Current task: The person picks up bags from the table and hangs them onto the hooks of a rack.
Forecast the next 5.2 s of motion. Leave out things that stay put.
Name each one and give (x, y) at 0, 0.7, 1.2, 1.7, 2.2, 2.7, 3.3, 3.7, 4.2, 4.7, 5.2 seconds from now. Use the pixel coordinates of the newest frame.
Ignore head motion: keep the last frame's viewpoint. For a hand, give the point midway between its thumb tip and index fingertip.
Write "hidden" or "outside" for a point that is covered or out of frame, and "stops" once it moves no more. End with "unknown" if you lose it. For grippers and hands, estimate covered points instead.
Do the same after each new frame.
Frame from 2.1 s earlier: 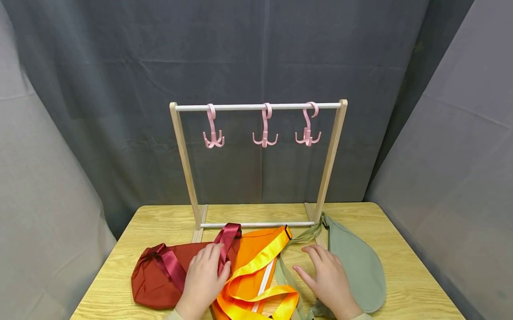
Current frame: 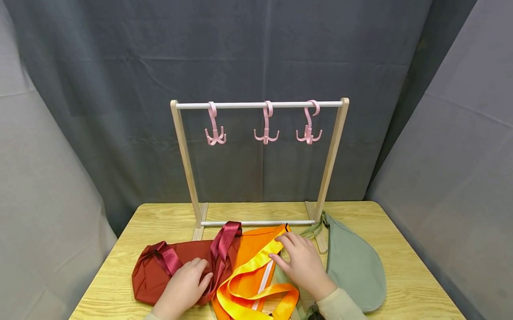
left hand: (219, 270) (226, 285) (223, 290) (220, 287) (210, 274) (207, 270) (213, 271) (214, 264) (220, 255) (228, 251) (237, 252)
right hand: (280, 246) (280, 247) (281, 248) (281, 249) (282, 249) (281, 250) (280, 250) (278, 247) (269, 248) (262, 247) (251, 245)

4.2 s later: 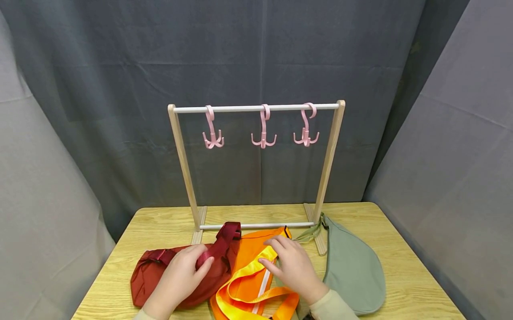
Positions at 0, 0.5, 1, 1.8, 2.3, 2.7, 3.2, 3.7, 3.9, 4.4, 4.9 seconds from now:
left hand: (220, 258) (227, 254) (236, 255) (246, 266) (247, 268) (242, 264) (235, 255) (231, 253) (230, 252) (227, 244) (226, 241)
right hand: (268, 251) (261, 250) (250, 249) (245, 256) (251, 259) (252, 255) (253, 248) (256, 244) (256, 243) (258, 239) (258, 236)

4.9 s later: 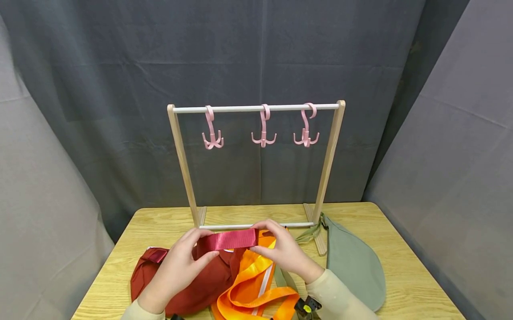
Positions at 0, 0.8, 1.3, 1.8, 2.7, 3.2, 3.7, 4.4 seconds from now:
dark red shoulder bag: (188, 281) (189, 281) (190, 282) (191, 282) (195, 283) (199, 282) (203, 281) (206, 278)
left hand: (226, 241) (225, 239) (224, 236) (225, 235) (224, 227) (223, 219) (222, 212) (218, 202)
right hand: (258, 236) (259, 233) (258, 230) (260, 228) (261, 221) (260, 211) (260, 204) (258, 194)

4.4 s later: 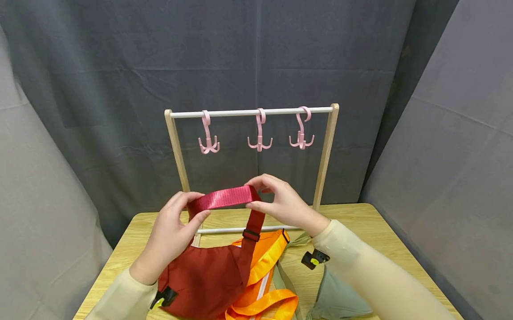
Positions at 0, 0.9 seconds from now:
left hand: (216, 205) (213, 194)
right hand: (255, 196) (252, 184)

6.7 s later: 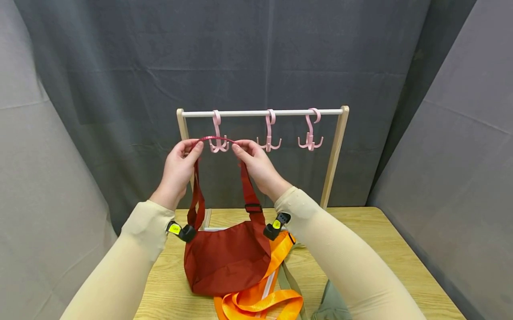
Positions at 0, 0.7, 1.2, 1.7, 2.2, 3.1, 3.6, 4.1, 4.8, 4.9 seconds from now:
left hand: (210, 144) (213, 148) (212, 148) (212, 148) (214, 149) (217, 147) (222, 149) (223, 152) stops
right hand: (241, 147) (238, 152) (235, 154) (234, 157) (236, 158) (239, 153) (243, 151) (244, 155) (241, 158) (241, 158)

